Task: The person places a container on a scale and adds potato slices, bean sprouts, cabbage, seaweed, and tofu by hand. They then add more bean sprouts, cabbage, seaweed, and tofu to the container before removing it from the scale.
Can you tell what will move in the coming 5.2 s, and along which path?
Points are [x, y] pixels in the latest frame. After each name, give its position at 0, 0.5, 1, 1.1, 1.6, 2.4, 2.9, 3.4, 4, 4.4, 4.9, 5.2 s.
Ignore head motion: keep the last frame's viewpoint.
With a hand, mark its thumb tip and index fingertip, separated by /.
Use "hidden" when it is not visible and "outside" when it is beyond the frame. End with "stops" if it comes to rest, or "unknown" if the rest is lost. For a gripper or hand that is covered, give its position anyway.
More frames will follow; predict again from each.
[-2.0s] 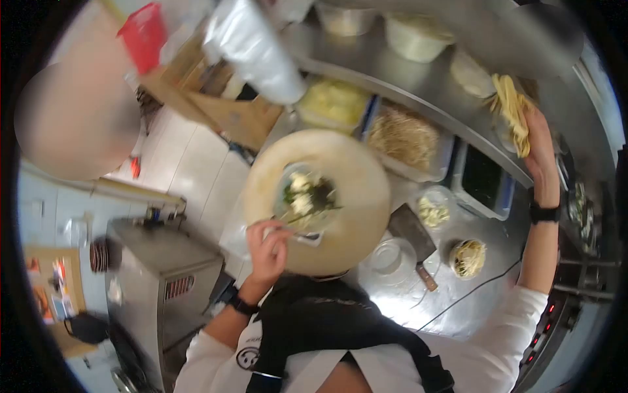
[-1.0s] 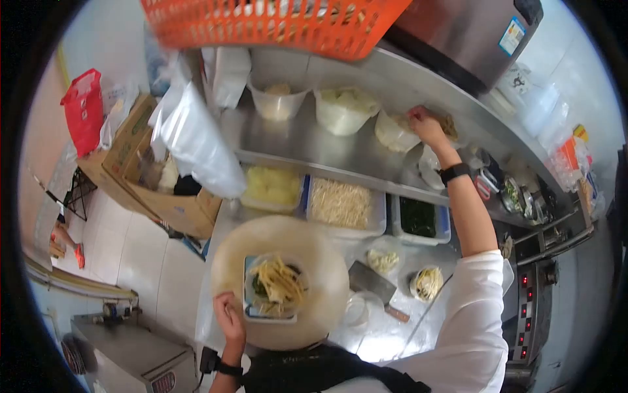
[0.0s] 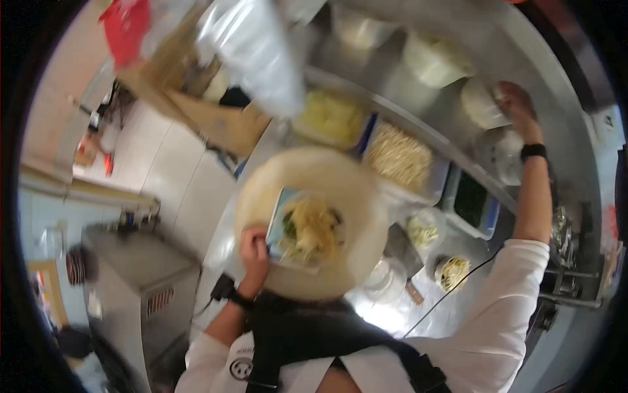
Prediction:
white tofu square: [499, 94] [314, 223] stops
pale winter melon slices: hidden hidden hidden hidden hidden [450, 56] [469, 48] [303, 221] [293, 229] stops
right hand: [502, 87]/[497, 81] [314, 219]/[308, 212] [511, 91]/[507, 84] [509, 91]/[510, 89] [455, 61]/[460, 45] [453, 53]/[457, 48] [474, 41]/[473, 42] [313, 227]/[301, 208] [388, 28]/[386, 20] [364, 23]/[377, 22] [360, 16]/[377, 16] [366, 12]/[381, 16]

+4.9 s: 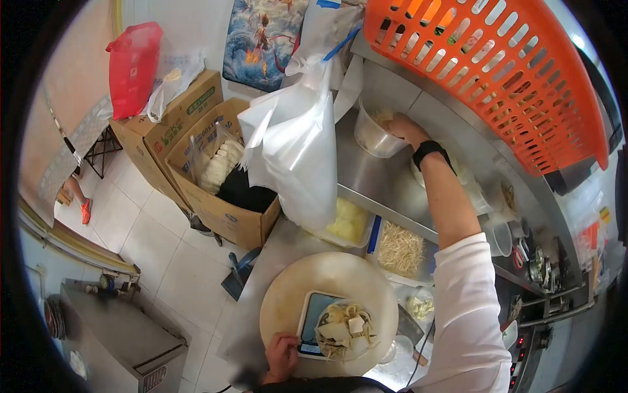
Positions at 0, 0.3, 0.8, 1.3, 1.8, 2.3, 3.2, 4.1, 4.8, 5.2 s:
bunch of enoki mushrooms: [385, 120] [383, 114] [421, 97] [346, 316] [350, 320] stops
round potato slice: hidden hidden hidden hidden hidden hidden hidden [346, 223] [355, 305] [332, 327]
left hand: [291, 344]/[295, 342] [291, 345]/[296, 343] [290, 341]/[293, 341] [290, 342]/[296, 341] [289, 341]/[294, 341] [269, 341]/[271, 338] [243, 318]/[241, 313] [236, 319]/[229, 316] stops
right hand: [380, 125]/[391, 124] [382, 118]/[392, 122] [422, 111]/[417, 113] [360, 334]/[363, 316] [408, 333]/[404, 325] [403, 361]/[403, 355] [430, 343]/[428, 337] [346, 235]/[348, 224] [368, 312]/[365, 301] [347, 350]/[345, 341]

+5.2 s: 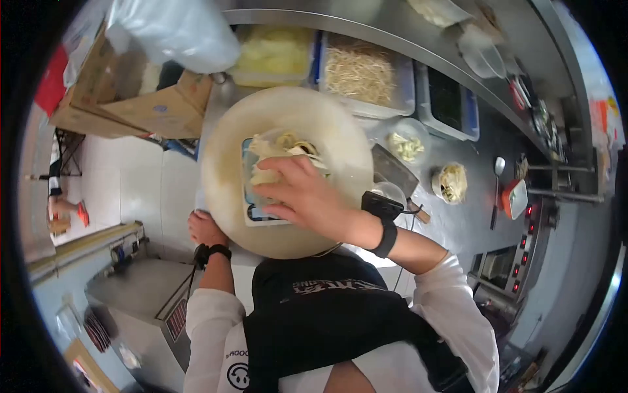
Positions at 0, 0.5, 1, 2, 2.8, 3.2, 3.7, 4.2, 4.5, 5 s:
round potato slice: [265, 176] [266, 177] [266, 177] [266, 177] [268, 178] [268, 186] [291, 63] [293, 64] [292, 61] hidden
cauliflower floret: hidden hidden [425, 142] [275, 158] stops
left hand: [199, 210]/[196, 212] [204, 212]/[196, 215] [203, 209]/[208, 209] [198, 211]/[193, 212] stops
right hand: [277, 201]/[266, 186] [420, 149]/[412, 137] [421, 146]/[427, 138] [304, 154]/[289, 142] [285, 182]/[290, 175] [276, 192]/[280, 185] [292, 61]/[296, 62] [299, 62]/[298, 63] [298, 58]/[297, 61] [306, 137]/[300, 130]

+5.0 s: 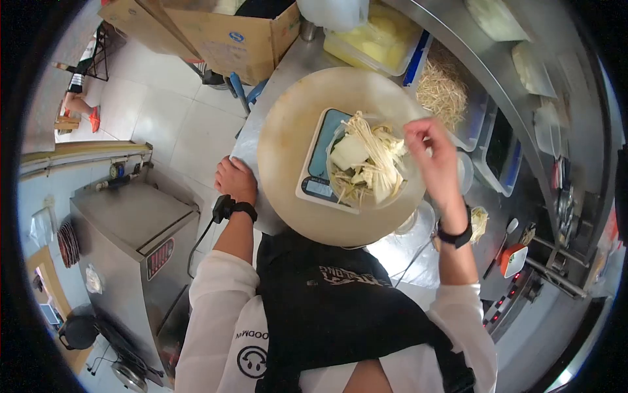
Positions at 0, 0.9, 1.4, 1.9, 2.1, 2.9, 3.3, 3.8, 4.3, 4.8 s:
cauliflower floret: [396, 148] [405, 156] [419, 203] [462, 182] [464, 169] hidden hidden hidden hidden hidden
small cauliflower floret: hidden hidden hidden hidden hidden hidden [446, 178] [460, 182] hidden hidden
right hand: [409, 139]/[406, 129] [412, 157]/[413, 151] [437, 206]/[429, 198] [468, 189]/[467, 187] [454, 184]/[460, 176] [459, 181]/[463, 182] [448, 181]/[452, 179] [460, 184]/[464, 184] [436, 186]/[438, 176] [417, 179]/[416, 169]

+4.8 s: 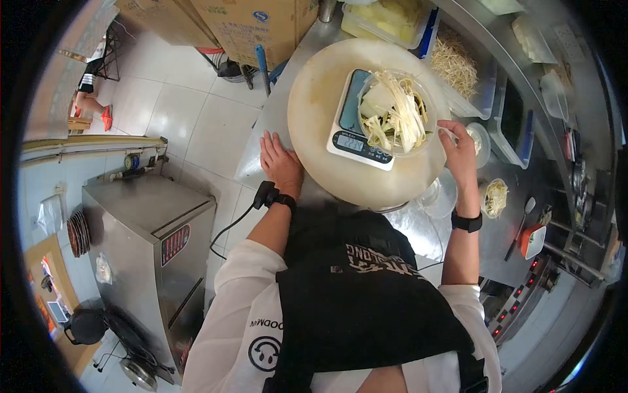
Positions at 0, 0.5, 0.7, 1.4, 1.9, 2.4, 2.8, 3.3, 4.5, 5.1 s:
clear plastic bowl of mixed vegetables: [395, 112] [394, 113] [400, 124] [498, 236] [502, 223] stops
pale winter melon slices: [375, 101] [375, 102] [388, 104] hidden hidden hidden hidden hidden hidden hidden
bunch of enoki mushrooms: [404, 106] [402, 107] [409, 124] [500, 236] [506, 222] [506, 222] [506, 222] [506, 222] [506, 222] hidden
clear round plastic bowl: [438, 194] [438, 194] [438, 194] [438, 194] [432, 200] [454, 164] [381, 132] [370, 107] [385, 95] [385, 95]
left hand: [288, 151]/[275, 134] [291, 152]/[275, 134] [301, 154]/[285, 139] [431, 227]/[424, 224] [418, 203]/[414, 197] [414, 202]/[411, 194] [300, 174]/[293, 157] [340, 118]/[333, 103] [258, 131]/[253, 129] [257, 132]/[249, 125]
right hand: [441, 132]/[439, 124] [430, 125]/[425, 134] [432, 148]/[430, 152] [495, 250]/[491, 252] [474, 225]/[472, 217] [481, 177]/[477, 164] [415, 153]/[407, 138] [414, 97]/[414, 87] [404, 183]/[399, 163] [470, 65]/[464, 49]

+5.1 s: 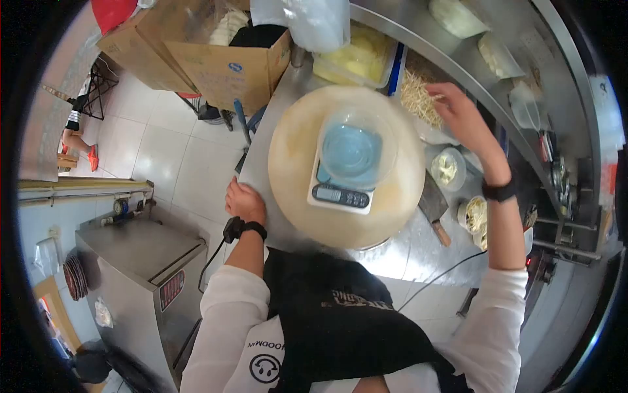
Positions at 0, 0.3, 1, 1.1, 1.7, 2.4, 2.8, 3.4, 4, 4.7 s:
handful of potato slices: hidden hidden [351, 61] [366, 61] [383, 58] [348, 160] stops
handful of potato slices: hidden hidden hidden hidden hidden hidden hidden hidden [384, 55] [363, 132]
right hand: [435, 106]/[429, 91] [373, 59]/[370, 53] [349, 62]/[349, 51] [364, 55]/[364, 50] [401, 41]/[391, 40] [377, 64]/[371, 59] [354, 53]/[360, 46] [376, 54]/[379, 50] [390, 52]/[389, 52] [380, 129]/[376, 125]

